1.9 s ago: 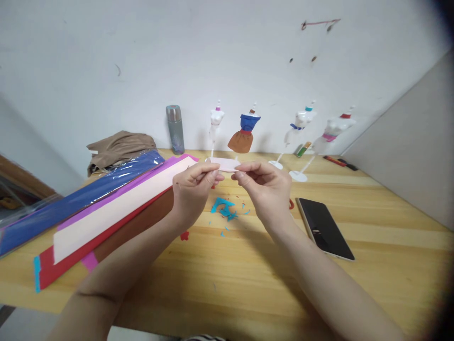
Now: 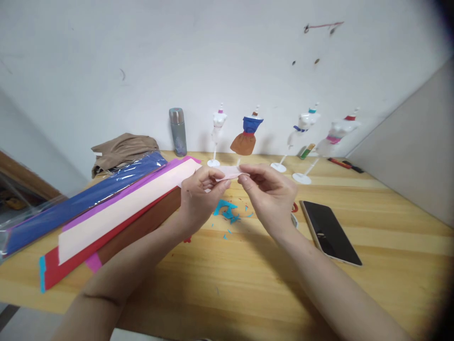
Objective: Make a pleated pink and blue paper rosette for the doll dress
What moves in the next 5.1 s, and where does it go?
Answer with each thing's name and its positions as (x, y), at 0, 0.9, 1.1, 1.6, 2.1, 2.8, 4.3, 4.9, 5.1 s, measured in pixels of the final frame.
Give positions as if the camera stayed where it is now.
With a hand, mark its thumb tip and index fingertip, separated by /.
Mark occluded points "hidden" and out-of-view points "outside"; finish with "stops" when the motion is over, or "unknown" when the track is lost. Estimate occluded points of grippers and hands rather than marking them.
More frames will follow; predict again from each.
left hand: (229, 183)/(222, 180) (233, 186)/(228, 182) (231, 183)/(230, 185) (229, 181)/(230, 183) (226, 178)/(233, 176) (225, 178)/(222, 179) (216, 175)/(222, 167) (213, 173)/(220, 176) (219, 175)/(219, 176)
right hand: (241, 175)/(238, 171) (234, 179)/(234, 182) (236, 180)/(235, 183) (235, 180)/(235, 185) (236, 177)/(240, 178) (234, 177)/(242, 178) (235, 176)/(237, 173) (236, 175)/(233, 176) (235, 173)/(235, 173)

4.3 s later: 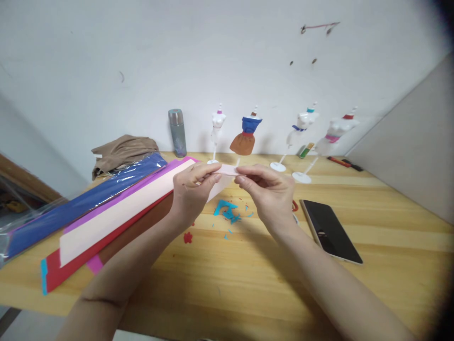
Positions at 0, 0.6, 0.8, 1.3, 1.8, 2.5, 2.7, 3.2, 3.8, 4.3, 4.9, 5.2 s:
left hand: (216, 175)/(222, 167) (213, 174)/(219, 176) (218, 175)/(219, 176) (223, 176)/(219, 174) (220, 176)/(219, 167) (220, 174)/(219, 176) (221, 173)/(215, 174) (222, 174)/(216, 175) (220, 176)/(223, 171) (214, 175)/(220, 175) stops

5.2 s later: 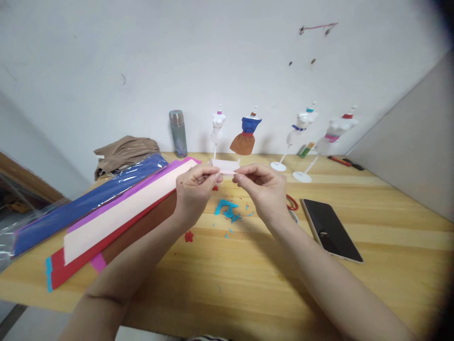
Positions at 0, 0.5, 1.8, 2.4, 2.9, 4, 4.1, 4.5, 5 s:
right hand: (234, 175)/(236, 176) (236, 175)/(236, 174) (235, 175)/(238, 176) (235, 175)/(241, 178) (235, 175)/(230, 169) (232, 175)/(234, 177) (233, 175)/(235, 177) (234, 175)/(236, 176) (236, 174)/(231, 169)

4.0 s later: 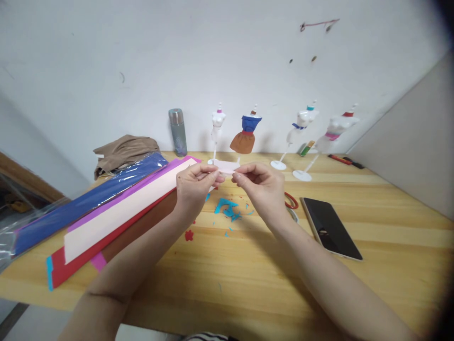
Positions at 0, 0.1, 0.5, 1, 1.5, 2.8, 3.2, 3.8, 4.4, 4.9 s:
pale pink crepe paper strip: (226, 168) (226, 168) (227, 169) (225, 175) (224, 179) (227, 174) (226, 176) (225, 180) stops

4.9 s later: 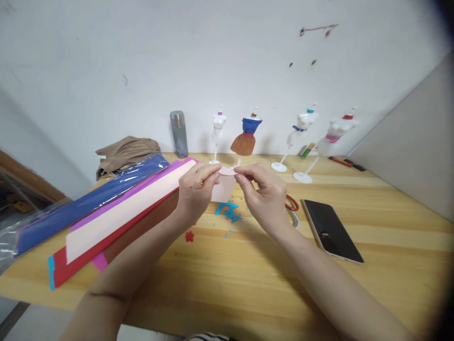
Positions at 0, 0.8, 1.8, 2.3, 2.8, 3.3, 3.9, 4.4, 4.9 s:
left hand: (214, 174)/(223, 170) (214, 173)/(223, 173) (218, 175)/(220, 176) (232, 184)/(226, 165) (224, 171)/(222, 178) (218, 166)/(216, 164) (225, 180)/(222, 155) (226, 180)/(224, 164) (223, 176)/(222, 165)

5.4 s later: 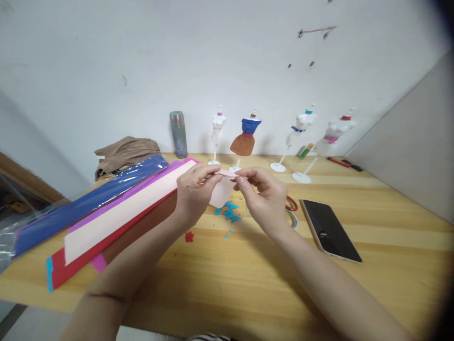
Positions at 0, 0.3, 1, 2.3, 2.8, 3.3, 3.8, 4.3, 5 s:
pale pink crepe paper strip: (223, 184) (223, 184) (229, 171) (225, 173) (222, 180) (224, 182) (226, 181) (226, 176) (225, 177)
right hand: (237, 178)/(234, 179) (240, 178)/(234, 180) (240, 175)/(236, 176) (236, 175)/(230, 170) (238, 174)/(229, 176) (236, 175)/(232, 177) (238, 175)/(233, 173) (237, 175)/(236, 175) (238, 175)/(231, 169)

